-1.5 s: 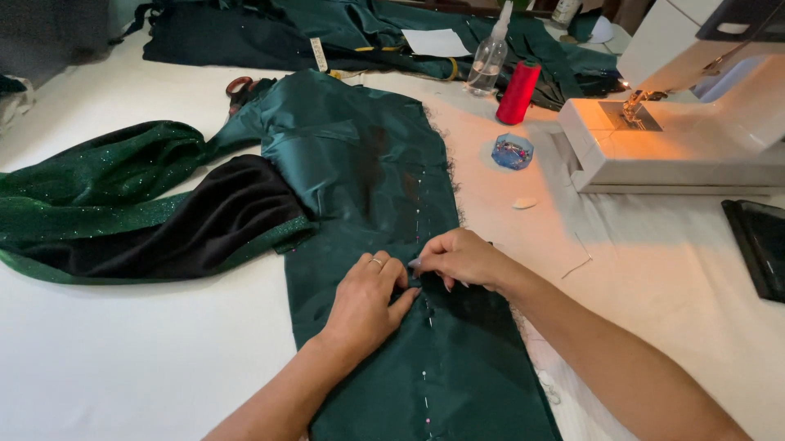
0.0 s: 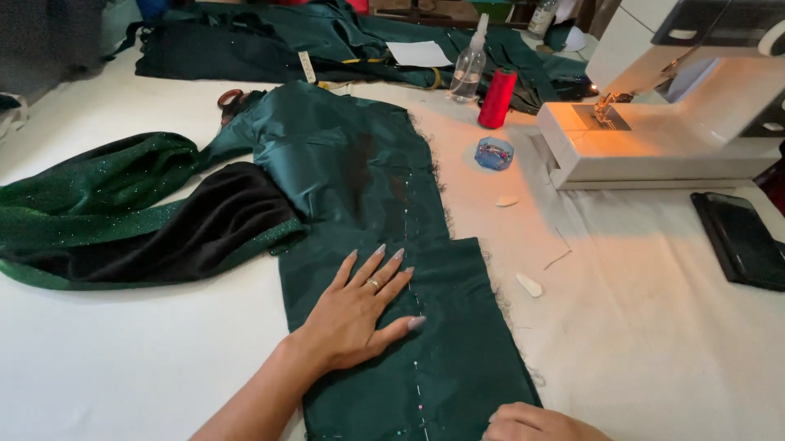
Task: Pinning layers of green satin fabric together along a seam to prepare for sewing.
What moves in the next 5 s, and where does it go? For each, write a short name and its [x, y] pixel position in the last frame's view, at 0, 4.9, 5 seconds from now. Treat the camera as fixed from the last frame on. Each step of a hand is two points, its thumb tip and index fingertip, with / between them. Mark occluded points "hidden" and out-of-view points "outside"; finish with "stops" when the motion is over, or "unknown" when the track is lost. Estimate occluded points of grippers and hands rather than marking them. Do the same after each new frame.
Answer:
right hand: outside [526, 295]/[529, 288] [526, 296]/[531, 289]

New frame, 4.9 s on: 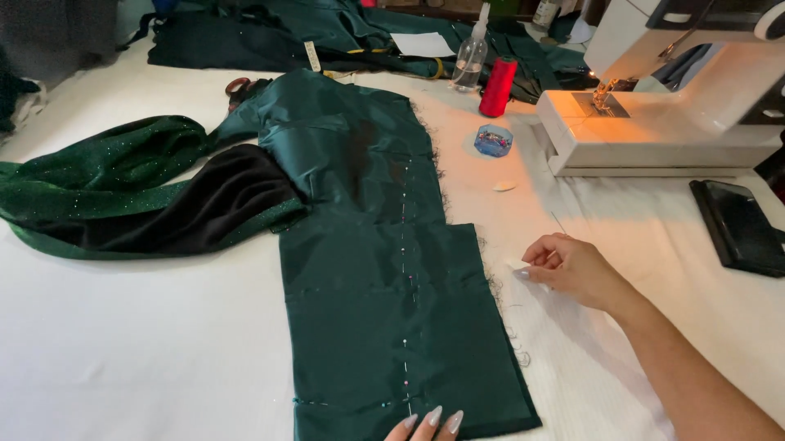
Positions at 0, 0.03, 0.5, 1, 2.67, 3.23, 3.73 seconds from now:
white tailor's chalk: [518, 266] [518, 266] [517, 266] [451, 368] [436, 413] [440, 433] [448, 363]
right hand: [522, 273]/[526, 266] [523, 273]/[528, 267] [521, 273]/[521, 267] [451, 381]/[440, 371] [428, 398]/[436, 403] [427, 408]/[425, 393] [445, 349]/[451, 337]

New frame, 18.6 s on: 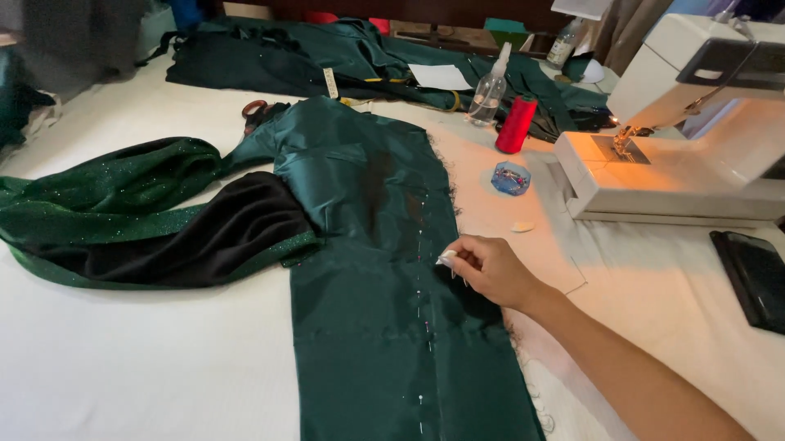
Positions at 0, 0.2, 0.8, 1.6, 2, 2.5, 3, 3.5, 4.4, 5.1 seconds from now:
white tailor's chalk: [446, 257] [443, 265] [441, 269] [439, 288] [445, 285] [442, 310] [445, 319] [438, 257] [438, 235] [434, 208]
right hand: [449, 261]/[443, 261] [444, 268]/[442, 270] [439, 273]/[437, 273] [437, 293]/[438, 294] [444, 290]/[440, 289] [442, 315]/[438, 316] [446, 323]/[440, 325] [439, 261]/[436, 260] [437, 238]/[436, 238] [435, 207]/[435, 213]

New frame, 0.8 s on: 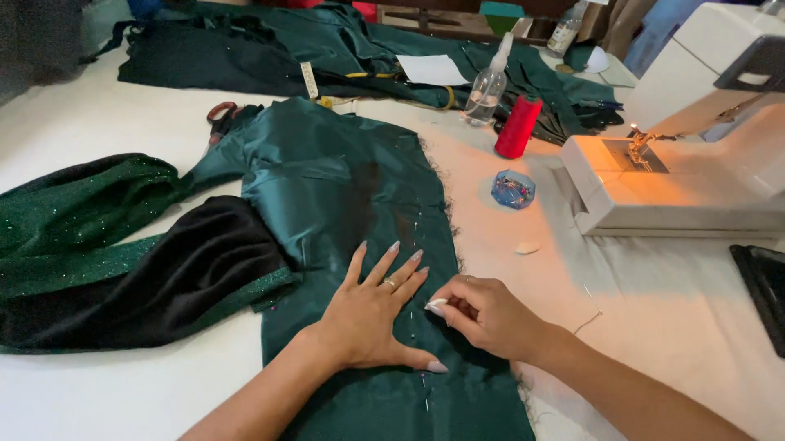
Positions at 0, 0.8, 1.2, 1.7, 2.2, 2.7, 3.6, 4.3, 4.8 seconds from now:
white tailor's chalk: [437, 304] [435, 329] [442, 323] [439, 354] [443, 365] [433, 289] [433, 260] [428, 227] [454, 194]
left hand: [439, 371]/[426, 269] [436, 373]/[424, 269] [429, 376]/[425, 268] [406, 389]/[436, 287] [406, 389]/[435, 286] [439, 323]/[420, 255] [441, 326]/[416, 249] [441, 324]/[425, 261] [416, 230]/[424, 194]
right hand: [435, 310]/[432, 308] [434, 335]/[434, 335] [441, 330]/[437, 327] [439, 362]/[434, 360] [444, 371]/[437, 371] [435, 294]/[431, 292] [432, 265]/[431, 264] [429, 228]/[429, 233] [460, 197]/[451, 196]

